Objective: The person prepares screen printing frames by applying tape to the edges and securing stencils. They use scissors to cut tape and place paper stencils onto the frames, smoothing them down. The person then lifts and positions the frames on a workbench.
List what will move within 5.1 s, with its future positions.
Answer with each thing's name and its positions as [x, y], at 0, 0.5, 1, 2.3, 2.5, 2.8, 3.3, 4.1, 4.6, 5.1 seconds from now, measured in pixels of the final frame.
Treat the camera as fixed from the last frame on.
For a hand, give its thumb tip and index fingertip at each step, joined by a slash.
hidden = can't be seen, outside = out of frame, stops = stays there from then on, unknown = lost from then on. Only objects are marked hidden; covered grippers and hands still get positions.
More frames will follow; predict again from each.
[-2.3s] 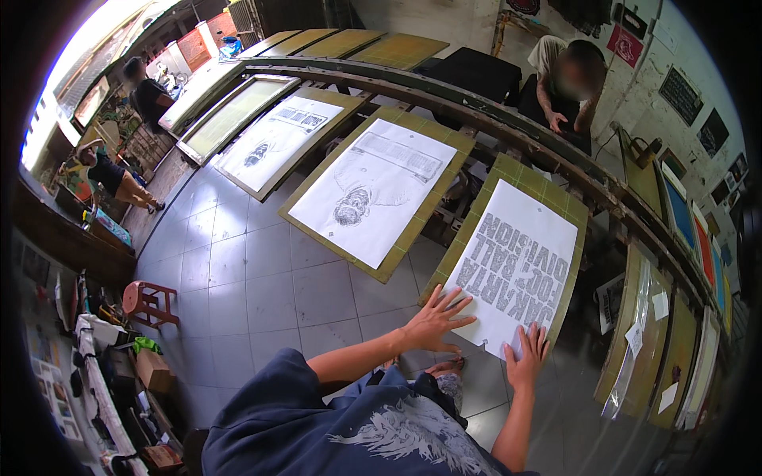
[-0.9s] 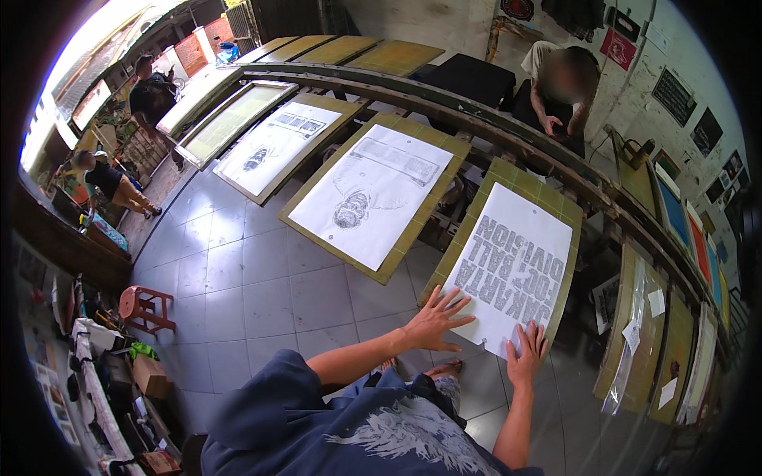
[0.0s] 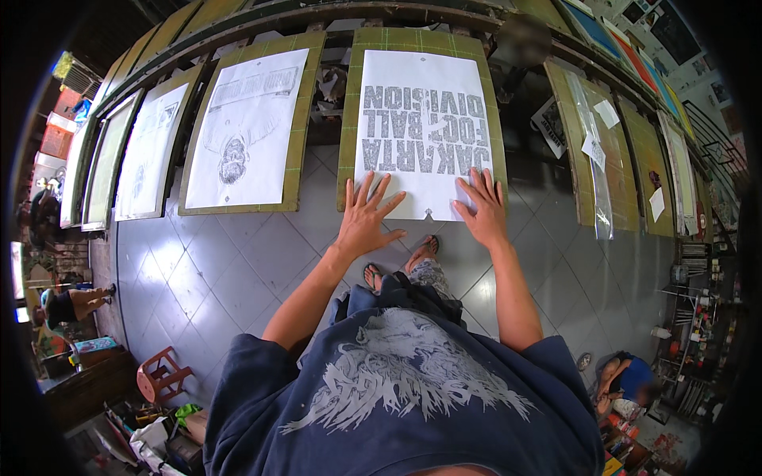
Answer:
left hand: [402, 234]/[405, 194] [400, 231]/[405, 194] [400, 232]/[405, 194] [424, 217]/[403, 191] [423, 199]/[401, 182] [308, 232]/[297, 225] [238, 317]/[242, 320] [204, 353]/[215, 359] [192, 358]/[200, 357] [114, 313]/[121, 314]
right hand: [456, 203]/[460, 179] [456, 203]/[460, 180] [456, 204]/[460, 180] [455, 187]/[464, 180] [455, 177]/[466, 177] [395, 178]/[403, 171] [222, 281]/[221, 268] [142, 282]/[139, 271] [106, 294]/[106, 287] [92, 267]/[93, 261]

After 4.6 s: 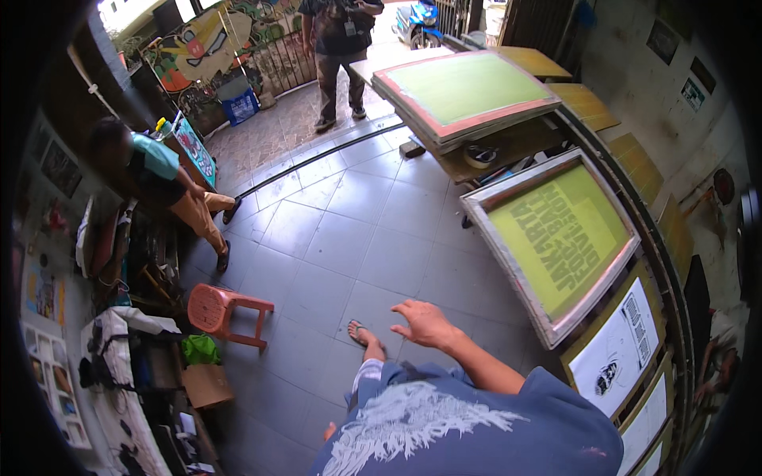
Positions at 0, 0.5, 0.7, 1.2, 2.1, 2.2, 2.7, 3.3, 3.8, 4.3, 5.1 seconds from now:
green mesh screen with pink and silver frame: [464, 90] [464, 90] [464, 90] [464, 90] [463, 77] [471, 73] [505, 109] outside hidden hidden hidden
left hand: [333, 417]/[344, 426] [288, 243]/[292, 252] [315, 171]/[318, 175] [378, 72]/[377, 73] [396, 61]/[402, 67] [397, 59]/[404, 64] [425, 58]/[440, 57] [527, 195]/[549, 202] outside outside unknown
right hand: [391, 329]/[393, 309] [387, 228]/[395, 222] [409, 180]/[417, 175] [464, 133]/[494, 138] [480, 120]/[483, 148] [479, 120]/[482, 147] [456, 214]/[469, 242] [270, 462]/[309, 467] outside outside outside

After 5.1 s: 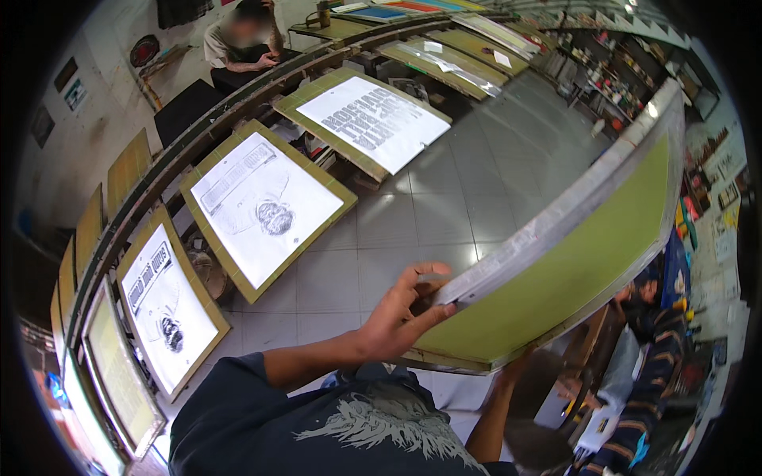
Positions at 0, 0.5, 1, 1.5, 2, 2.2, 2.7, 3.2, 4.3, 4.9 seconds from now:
green mesh screen with pink and silver frame: [566, 256] [464, 129] [394, 119] [366, 117] [362, 118] stops
left hand: [445, 310]/[443, 269] [400, 162]/[382, 156] [365, 164]/[359, 168] [344, 160]/[342, 168] [341, 162]/[335, 171] [339, 165]/[334, 173] [341, 162]/[334, 173] [339, 166]/[325, 184] [339, 166]/[327, 185] [338, 171]/[325, 191]
right hand: [530, 348]/[525, 338] [543, 209]/[542, 221] [464, 122]/[471, 128] [435, 115]/[443, 121] [432, 115]/[437, 120] stops

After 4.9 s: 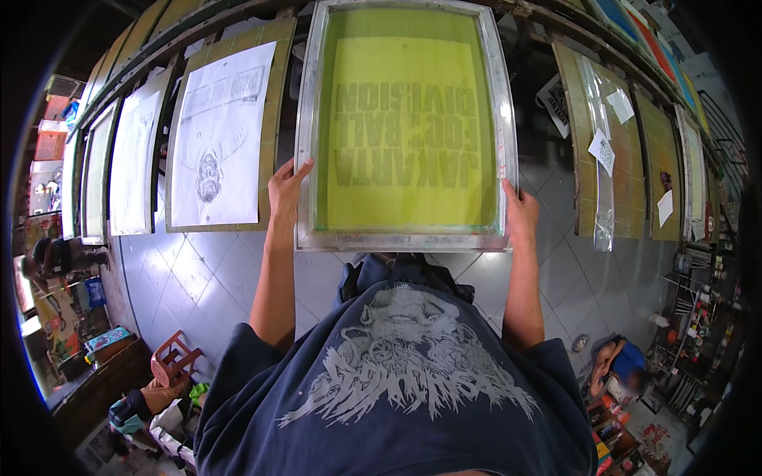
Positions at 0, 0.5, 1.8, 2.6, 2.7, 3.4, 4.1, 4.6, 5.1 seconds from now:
left hand: [311, 161]/[297, 162] [313, 161]/[303, 159] [309, 151]/[300, 182] [317, 152]/[306, 187] [317, 151]/[306, 185] [318, 148]/[311, 181] [330, 147]/[322, 162] [324, 147]/[317, 173] [317, 145]/[307, 178]
right hand: [505, 180]/[503, 188] [505, 180]/[503, 188] [510, 250]/[498, 246] [429, 245]/[422, 238] [430, 244]/[422, 236] [432, 242]/[439, 235] [446, 238]/[435, 228] [437, 239]/[417, 225] [430, 240]/[421, 229]

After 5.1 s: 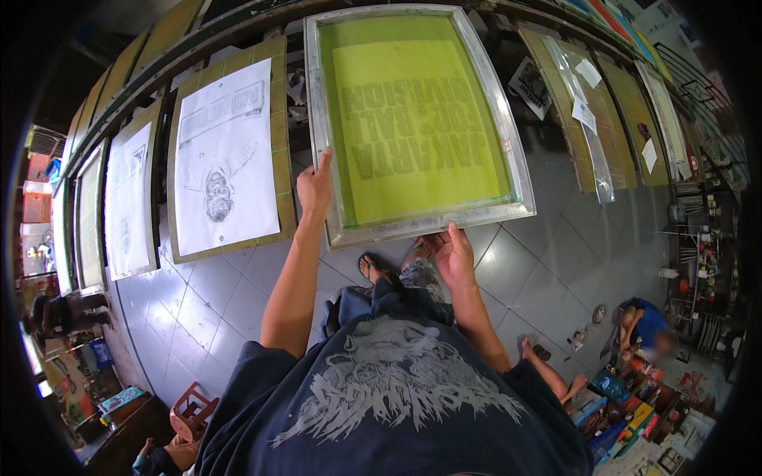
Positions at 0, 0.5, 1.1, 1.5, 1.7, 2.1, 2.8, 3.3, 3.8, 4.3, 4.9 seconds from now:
left hand: [328, 149]/[321, 185] [329, 149]/[322, 184] [330, 150]/[322, 185] [330, 151]/[323, 185] [331, 153]/[325, 188] [322, 156]/[322, 192] [318, 164]/[315, 194] [318, 165]/[315, 194] [321, 163]/[320, 192] stops
right hand: [455, 223]/[442, 216] [454, 223]/[445, 217] [456, 222]/[446, 217] [455, 223]/[443, 221] [437, 248]/[435, 255] [395, 104]/[407, 70] [359, 67]/[374, 34] [367, 62]/[380, 36] [372, 57]/[381, 34] [380, 58]/[386, 32] [396, 59]/[391, 27]

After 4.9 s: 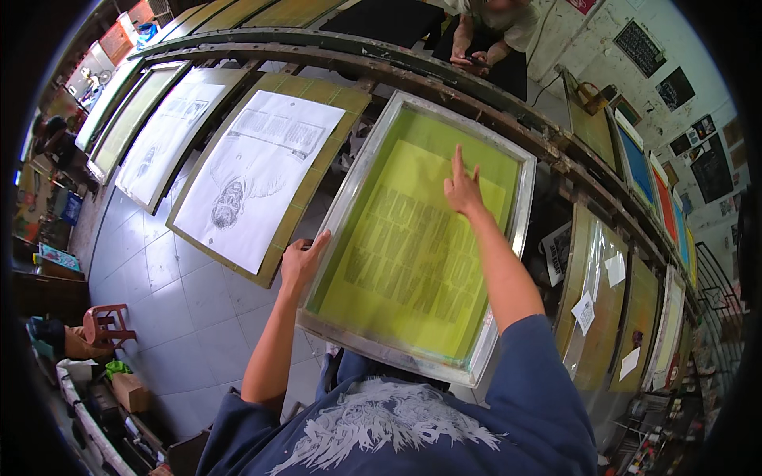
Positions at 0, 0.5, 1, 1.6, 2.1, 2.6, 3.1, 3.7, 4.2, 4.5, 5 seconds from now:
green mesh screen with pink and silver frame: [420, 232] [419, 231] [420, 234] [420, 233] [428, 235] [429, 237] [427, 239] [438, 234] [476, 174] [504, 141] [534, 31]
Jakarta Football Division paper stencil: [417, 245] [417, 245] [417, 245] [417, 245] [417, 245] [423, 247] [419, 247] [432, 240] [460, 173] [478, 151] [547, 66]
left hand: [328, 234]/[313, 252] [328, 235]/[314, 253] [330, 235]/[317, 252] [315, 228]/[309, 256] [309, 277]/[293, 295] [307, 277]/[290, 293] [305, 277]/[290, 295] [307, 283]/[304, 290] [302, 247]/[301, 258] [288, 170]/[295, 161] outside/[206, 426]
right hand: [449, 179]/[463, 147] [449, 173]/[463, 142] [472, 177]/[468, 145] [491, 212]/[507, 191] [478, 336]/[494, 340] [484, 333]/[500, 337] [489, 333]/[503, 337] [504, 340]/[517, 339] [555, 349]/[578, 345] [542, 418]/[561, 398] [342, 374]/[386, 371]

